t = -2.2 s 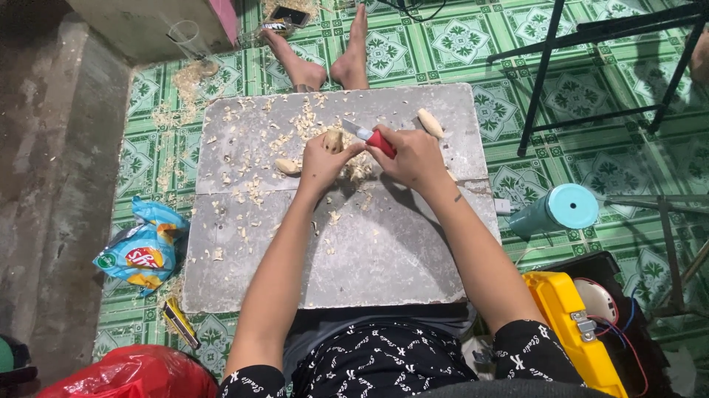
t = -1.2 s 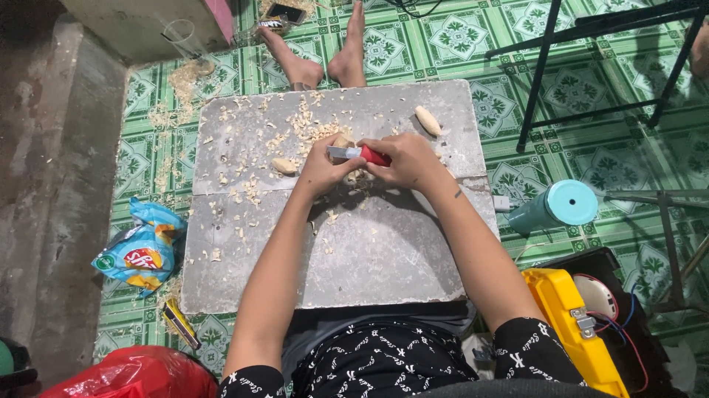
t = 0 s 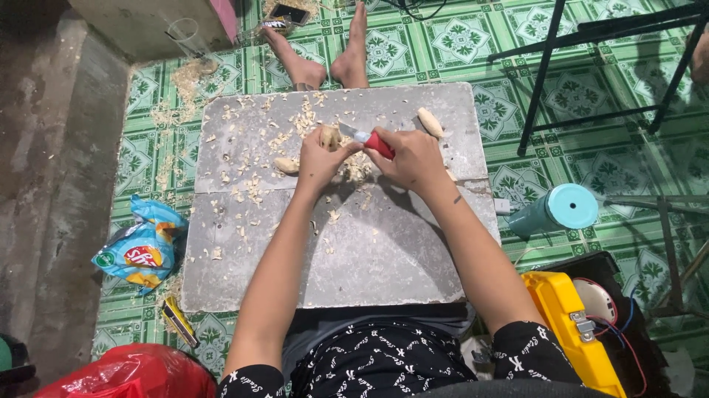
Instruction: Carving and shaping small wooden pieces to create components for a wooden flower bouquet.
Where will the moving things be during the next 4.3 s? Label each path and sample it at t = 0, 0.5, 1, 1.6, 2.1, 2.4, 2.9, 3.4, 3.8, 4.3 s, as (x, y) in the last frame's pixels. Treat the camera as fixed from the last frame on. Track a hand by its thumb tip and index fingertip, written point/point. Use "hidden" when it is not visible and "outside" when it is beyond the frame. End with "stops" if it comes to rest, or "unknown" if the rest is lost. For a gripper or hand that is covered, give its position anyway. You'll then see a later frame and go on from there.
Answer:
red-handled carving knife: (369, 139) (364, 149) (364, 152) (369, 140) (364, 152) (365, 153) (367, 144) (368, 139) (369, 140) (363, 154)
small partly carved wooden piece: (330, 138) (340, 141) (339, 146) (331, 141) (343, 142) (343, 144) (334, 143) (338, 143) (341, 145) (344, 145)
left hand: (365, 144)/(340, 146) (369, 155)/(355, 150) (368, 158)/(348, 160) (366, 145)/(341, 152) (369, 160)/(355, 155) (370, 160)/(350, 160) (367, 145)/(350, 149) (369, 153)/(350, 151) (373, 155)/(351, 158) (370, 157)/(351, 157)
right hand: (372, 153)/(375, 133) (371, 161)/(365, 140) (372, 164)/(367, 144) (372, 154)/(372, 133) (371, 163)/(363, 143) (372, 163)/(364, 141) (372, 155)/(372, 136) (370, 151)/(370, 132) (372, 151)/(371, 132) (370, 165)/(363, 144)

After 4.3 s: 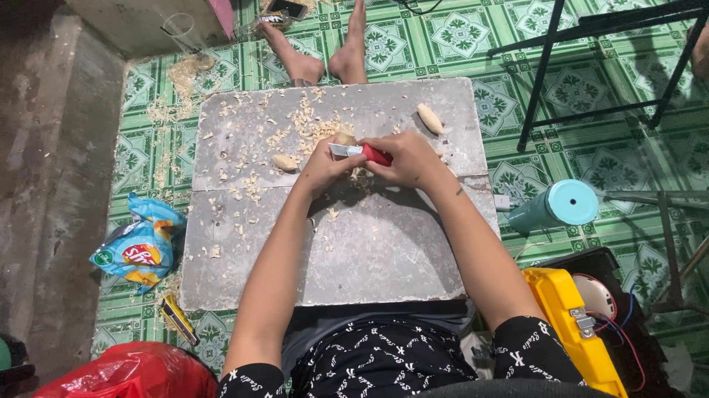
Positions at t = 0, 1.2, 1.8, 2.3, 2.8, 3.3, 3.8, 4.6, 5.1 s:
red-handled carving knife: (362, 151) (366, 141) (372, 129) (369, 138) (365, 148) (366, 143) stops
right hand: (369, 163)/(363, 142) (369, 155)/(372, 133) (373, 141)/(378, 121) (371, 151)/(371, 130) (373, 161)/(367, 139) stops

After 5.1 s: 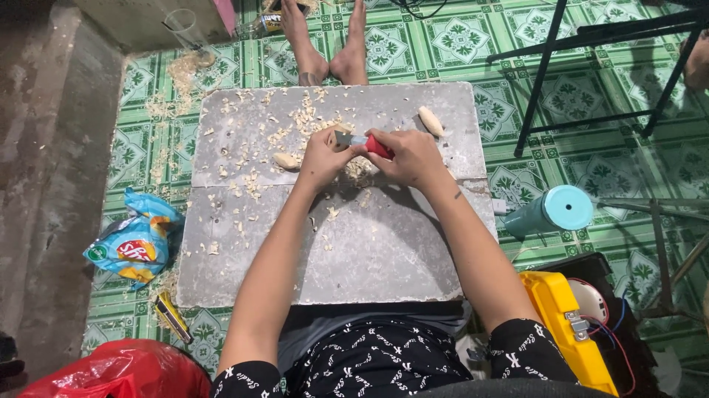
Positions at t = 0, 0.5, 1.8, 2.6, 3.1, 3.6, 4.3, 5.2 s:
red-handled carving knife: (367, 143) (368, 136) (368, 133) (371, 139) (380, 124) (375, 132) (367, 147) (369, 142)
small partly carved wooden piece: (337, 139) (330, 136) (333, 136) (355, 152) (345, 141) (336, 135) (346, 139) (339, 141)
left hand: (370, 146)/(345, 155) (362, 140)/(336, 149) (361, 143)/(334, 151) (364, 159)/(362, 155) (361, 145)/(355, 142) (359, 139)/(347, 134) (367, 151)/(357, 147) (370, 149)/(347, 157)
right hand: (372, 157)/(370, 135) (370, 150)/(373, 130) (370, 148)/(375, 128) (364, 156)/(369, 140) (376, 140)/(379, 135) (373, 145)/(377, 130) (370, 158)/(367, 139) (373, 155)/(372, 134)

